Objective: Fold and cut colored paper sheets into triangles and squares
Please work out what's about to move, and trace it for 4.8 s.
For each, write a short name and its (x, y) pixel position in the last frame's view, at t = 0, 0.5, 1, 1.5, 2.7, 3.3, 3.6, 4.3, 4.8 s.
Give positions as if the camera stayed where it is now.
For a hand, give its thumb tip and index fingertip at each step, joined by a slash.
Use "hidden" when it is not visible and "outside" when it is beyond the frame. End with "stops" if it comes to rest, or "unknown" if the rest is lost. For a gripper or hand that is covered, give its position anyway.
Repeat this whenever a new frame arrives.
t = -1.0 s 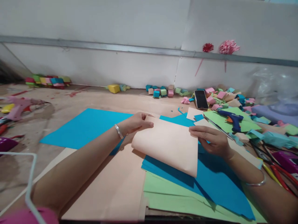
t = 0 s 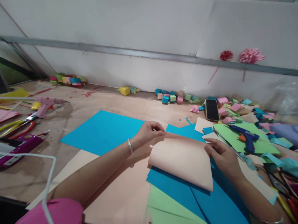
peach paper sheet: (183, 159) (184, 156) (181, 152) (182, 153) (185, 150) (185, 151) (188, 153) stops
left hand: (166, 134)/(163, 134) (166, 130)/(164, 132) (165, 130)/(163, 129) (166, 132)/(163, 131) (167, 131)/(167, 131) (168, 132)/(168, 134) (186, 138)/(184, 131) (192, 154)/(187, 138) (190, 152)/(189, 142)
right hand: (206, 146)/(205, 140) (208, 145)/(207, 143) (209, 142)/(209, 139) (211, 141)/(209, 137) (208, 143)/(205, 143) (202, 143)/(200, 145) (202, 143)/(200, 144) (202, 144)/(201, 145) (206, 143)/(206, 148)

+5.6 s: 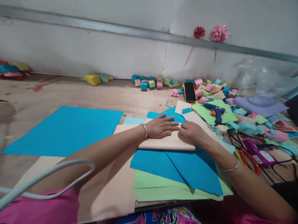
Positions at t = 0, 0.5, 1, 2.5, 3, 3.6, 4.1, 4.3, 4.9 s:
right hand: (182, 130)/(181, 133) (192, 153)/(183, 152) (187, 150)/(185, 156) (190, 155)/(177, 153) (178, 193)/(161, 162) (155, 188)/(137, 160) (162, 187)/(150, 155) (180, 186)/(170, 156) (197, 161)/(190, 154)

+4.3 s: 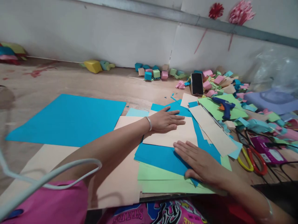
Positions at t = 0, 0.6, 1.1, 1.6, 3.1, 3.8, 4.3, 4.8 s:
peach paper sheet: (170, 133) (171, 132) (180, 122) (192, 105) (172, 121) (180, 123) stops
light green paper sheet: hidden hidden hidden hidden hidden (155, 178) (161, 169) (164, 172)
stack of blue and green sheets: (177, 162) (177, 162) (177, 162) (177, 162) (177, 162) (177, 162) (192, 157) (197, 155)
left hand: (178, 127)/(186, 123) (178, 127)/(186, 123) (188, 127)/(182, 121) (164, 89)/(158, 96) outside (139, 186)/(135, 184) (142, 180)/(142, 177) (142, 174)/(142, 178)
right hand: (184, 179)/(175, 150) (202, 156)/(195, 149) (198, 124)/(198, 129) (233, 94)/(229, 96) (173, 129)/(168, 119) (160, 176)/(149, 153) (167, 153)/(158, 147) (171, 150)/(163, 153)

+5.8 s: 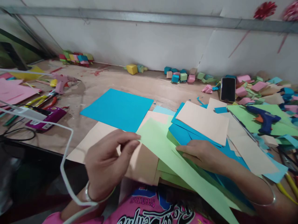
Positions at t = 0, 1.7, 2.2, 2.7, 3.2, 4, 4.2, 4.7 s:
light green paper sheet: (177, 159) (165, 155) (182, 144) (179, 135) (179, 157) (180, 152) stops
left hand: (137, 140)/(139, 139) (125, 117)/(115, 111) (167, 165)/(170, 150) (154, 145)/(153, 148) (150, 152)/(148, 157) (153, 153)/(155, 150) (153, 153)/(155, 152) (153, 154)/(156, 152)
right hand: (185, 152)/(178, 151) (204, 223)/(192, 213) (203, 173)/(193, 165) (211, 159)/(214, 139) (211, 172)/(215, 154) (206, 166)/(209, 152) (206, 168)/(204, 157) (205, 166)/(202, 156)

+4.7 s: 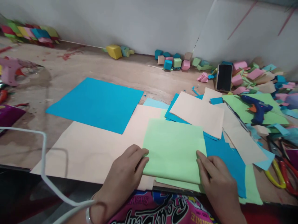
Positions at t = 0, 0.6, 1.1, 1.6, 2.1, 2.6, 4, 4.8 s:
light green paper sheet: (173, 150) (174, 149) (173, 148) (174, 147) (176, 148) (176, 150) (178, 151) (136, 133)
left hand: (145, 157)/(148, 154) (144, 157)/(147, 151) (191, 198)/(190, 161) (176, 198)/(192, 163) (173, 194)/(193, 163) (176, 196)/(196, 168) (154, 175)/(157, 169) (117, 155)/(134, 146)
right hand: (201, 163)/(198, 152) (210, 169)/(199, 152) (210, 171)/(199, 152) (195, 176)/(191, 168) (208, 193)/(205, 184) (200, 191)/(196, 181) (205, 190)/(194, 179) (214, 176)/(215, 169)

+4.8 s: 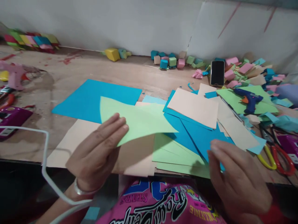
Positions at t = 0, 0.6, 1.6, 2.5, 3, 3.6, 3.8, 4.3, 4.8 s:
light green paper sheet: (135, 119) (118, 112) (115, 116) stops
pile of large peach sheets: (128, 156) (128, 156) (128, 156) (128, 156) (113, 155) (107, 154) (104, 155) (100, 148) (102, 137)
left hand: (120, 141)/(134, 130) (119, 140)/(121, 133) (165, 158)/(161, 161) (161, 170)/(159, 150) (159, 162)/(165, 154) (157, 163)/(158, 136) (155, 160)/(155, 146) (151, 155)/(156, 152) (140, 157)/(144, 152)
right hand: (207, 158)/(205, 148) (182, 163)/(177, 155) (176, 166)/(176, 153) (178, 161)/(173, 154) (178, 161)/(174, 157) (181, 163)/(173, 154) (183, 162)/(171, 151) (184, 158)/(171, 150) (185, 160)/(174, 153)

